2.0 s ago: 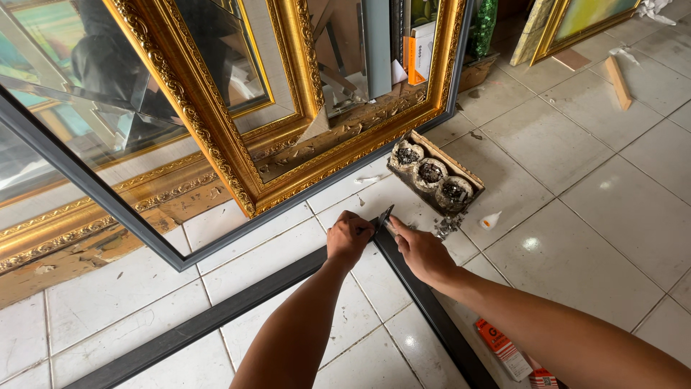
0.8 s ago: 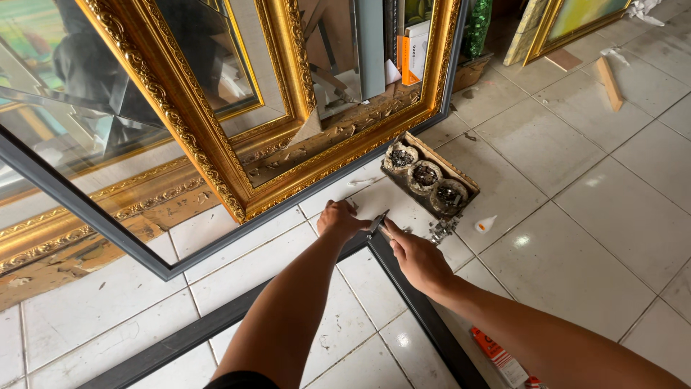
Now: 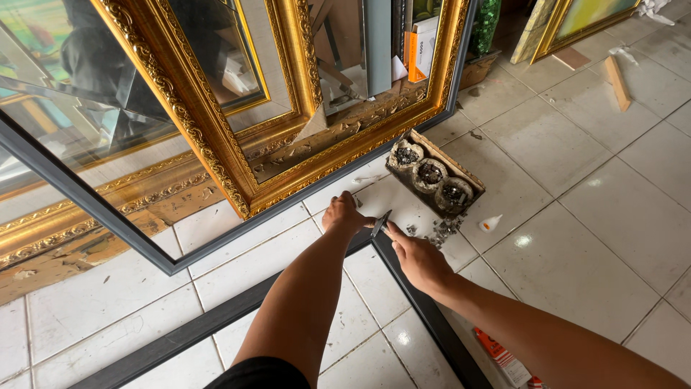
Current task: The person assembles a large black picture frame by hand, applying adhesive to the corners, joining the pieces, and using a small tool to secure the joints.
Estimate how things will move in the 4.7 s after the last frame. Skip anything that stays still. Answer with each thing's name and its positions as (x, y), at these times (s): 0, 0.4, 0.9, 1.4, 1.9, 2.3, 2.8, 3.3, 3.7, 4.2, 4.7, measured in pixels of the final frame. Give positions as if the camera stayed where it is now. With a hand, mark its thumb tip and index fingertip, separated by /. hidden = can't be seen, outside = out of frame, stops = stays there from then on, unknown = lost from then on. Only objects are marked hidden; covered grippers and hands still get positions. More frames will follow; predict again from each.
small hammer with wooden handle: (382, 225) (380, 223) (381, 224) (387, 214) (387, 211) (380, 226) stops
right hand: (397, 243)/(387, 222) (398, 240)/(383, 217) (396, 248)/(386, 225) (400, 236)/(392, 210) (398, 233)/(392, 208) (397, 250)/(385, 224) (394, 249)/(381, 224) (394, 249)/(382, 225) (392, 241)/(382, 219) (397, 249)/(385, 226) (395, 248)/(382, 225)

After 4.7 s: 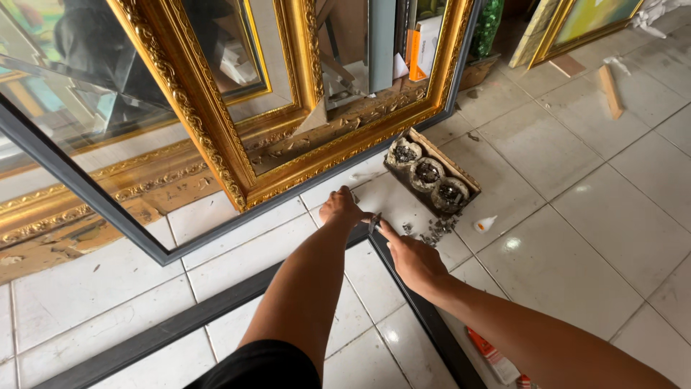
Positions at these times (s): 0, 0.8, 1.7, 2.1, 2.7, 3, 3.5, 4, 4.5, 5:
small hammer with wooden handle: (377, 223) (504, 274) hidden hidden hidden hidden (478, 260) stops
large black picture frame: (374, 234) (374, 228) (379, 232) (382, 235) (380, 227) (376, 225) (370, 217) (370, 214) (372, 214) (358, 214)
left hand: (375, 219)/(349, 199) (357, 214)/(357, 215) (402, 268)/(408, 252) (378, 259)/(381, 240) (361, 228)/(361, 214) (357, 230)/(358, 220) (352, 242)/(353, 212) (353, 242)/(354, 210) (352, 242)/(353, 211) (338, 241)/(340, 212)
right hand: (393, 246)/(380, 223) (506, 285)/(509, 286) (439, 246)/(431, 237) (430, 250)/(431, 251) (399, 218)/(397, 215) (403, 212)/(397, 207) (397, 220)/(388, 202) (407, 235)/(395, 225) (404, 235)/(386, 220) (387, 212)/(384, 199)

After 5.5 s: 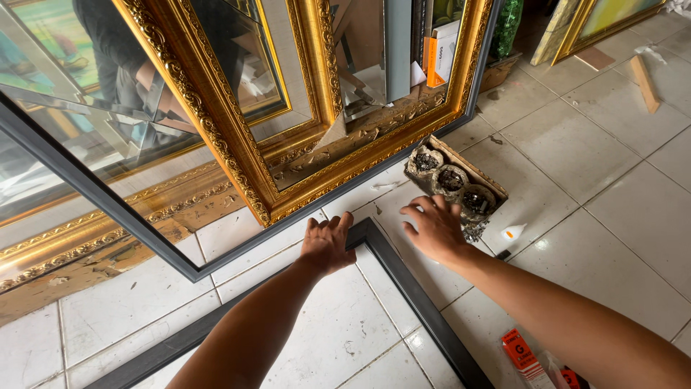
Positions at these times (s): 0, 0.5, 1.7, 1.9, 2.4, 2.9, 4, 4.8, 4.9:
large black picture frame: (367, 228) (366, 244) outside outside outside outside (380, 257) (396, 279) (396, 279)
red and white glue package: (524, 358) (524, 358) (544, 388) (545, 375) outside stops
opened red and white glue package: (569, 377) (569, 377) outside outside outside (612, 378) hidden hidden hidden
thin metal blade: hidden hidden outside outside outside outside (393, 216) (376, 233) (382, 225)
left hand: (350, 255)/(349, 228) (346, 276)/(347, 245) (539, 384)/outside (561, 378)/outside outside outside (350, 287)/(355, 252) (343, 251)/(337, 236) (344, 250)/(337, 235)
right hand: (406, 224)/(403, 213) (398, 261)/(385, 242) outside outside outside outside (400, 217)/(396, 211) (388, 238)/(386, 239) (394, 231)/(391, 229)

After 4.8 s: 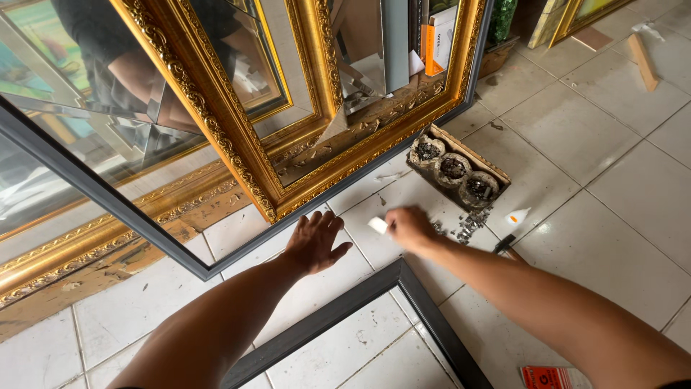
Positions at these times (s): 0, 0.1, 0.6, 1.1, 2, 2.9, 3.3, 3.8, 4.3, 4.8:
large black picture frame: (398, 269) (398, 269) (398, 269) (398, 269) (398, 269) (389, 271) (384, 268) (381, 266) (378, 265) (374, 259)
thin metal blade: (378, 225) (383, 217) (378, 221) (383, 209) (373, 242) (398, 241) (400, 232) (395, 259) (392, 261) (391, 253)
left hand: (346, 245)/(339, 230) (346, 244)/(339, 229) (349, 250)/(347, 232) (343, 247)/(344, 231) (365, 267)/(359, 243) (358, 311)/(353, 279) (353, 308)/(348, 276) (351, 306)/(345, 274) (347, 304)/(342, 272) (344, 300)/(338, 269)
right hand: (390, 230)/(388, 231) (395, 223)/(392, 220) (391, 223)/(387, 223) (394, 212)/(391, 210) (382, 242)/(384, 241) (408, 246)/(405, 245) (411, 237)/(409, 237) (408, 265)/(406, 261) (403, 262)/(402, 259) (401, 260)/(397, 253)

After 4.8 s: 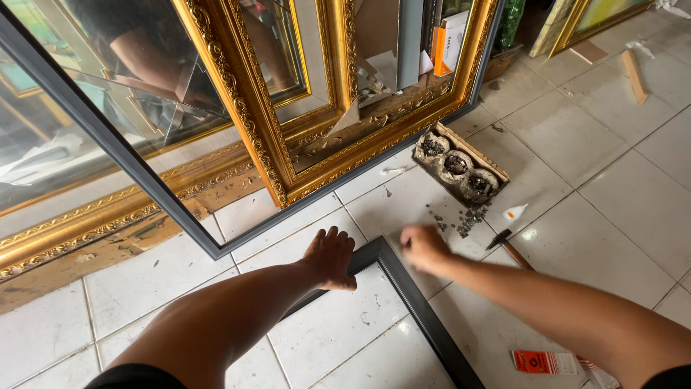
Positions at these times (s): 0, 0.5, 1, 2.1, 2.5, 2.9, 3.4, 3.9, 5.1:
small hammer with wooden handle: (517, 257) (517, 257) (517, 257) (517, 257) (517, 257) (517, 257) (517, 257) (517, 257) (474, 232)
large black picture frame: (379, 247) (378, 246) (377, 236) (393, 216) (391, 216) (392, 217) (393, 220) (396, 226) (410, 243)
thin metal blade: (397, 240) (387, 215) (412, 257) (470, 271) stops
left hand: (351, 283)/(345, 254) (350, 280)/(343, 254) (350, 271)/(342, 244) (379, 233)/(372, 213) (375, 225)/(382, 211) (370, 226)/(391, 215) (384, 213)/(389, 213) (390, 211)/(393, 212) (415, 226)/(415, 226)
right hand: (404, 250)/(400, 243) (393, 224)/(389, 222) (421, 263)/(419, 260) (449, 219)/(443, 216) (442, 221)/(442, 218) (424, 205)/(423, 205) (398, 207)/(395, 203) (398, 216)/(394, 209) (416, 219)/(420, 215)

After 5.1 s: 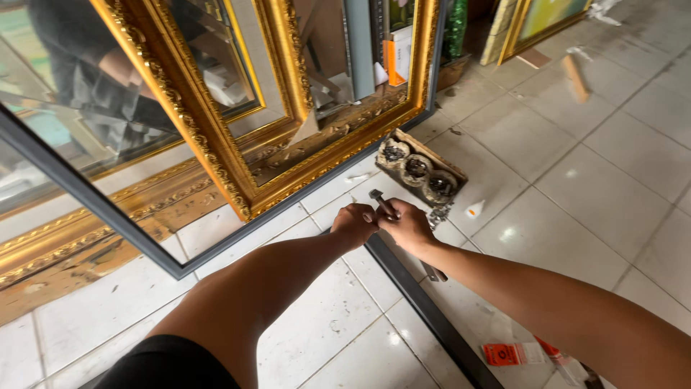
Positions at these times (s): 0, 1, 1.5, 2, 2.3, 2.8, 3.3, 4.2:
small hammer with wooden handle: (393, 214) (360, 197) (359, 201) (381, 201) (367, 192) (363, 197) (365, 190) (355, 194)
large black picture frame: (375, 244) (361, 232) (359, 230) stops
left hand: (376, 226)/(376, 226) (350, 218)/(353, 219) (351, 214)/(353, 218) (351, 215)/(353, 217) (349, 215)/(354, 219) (349, 215)/(354, 219) (348, 216)/(353, 220) (357, 211)/(339, 201)
right hand: (375, 218)/(380, 215) (360, 219)/(358, 209) (362, 217)/(360, 212) (383, 222)/(381, 205) (385, 217)/(370, 198) (379, 224)/(365, 203) (383, 221)/(371, 201) (381, 225)/(365, 207)

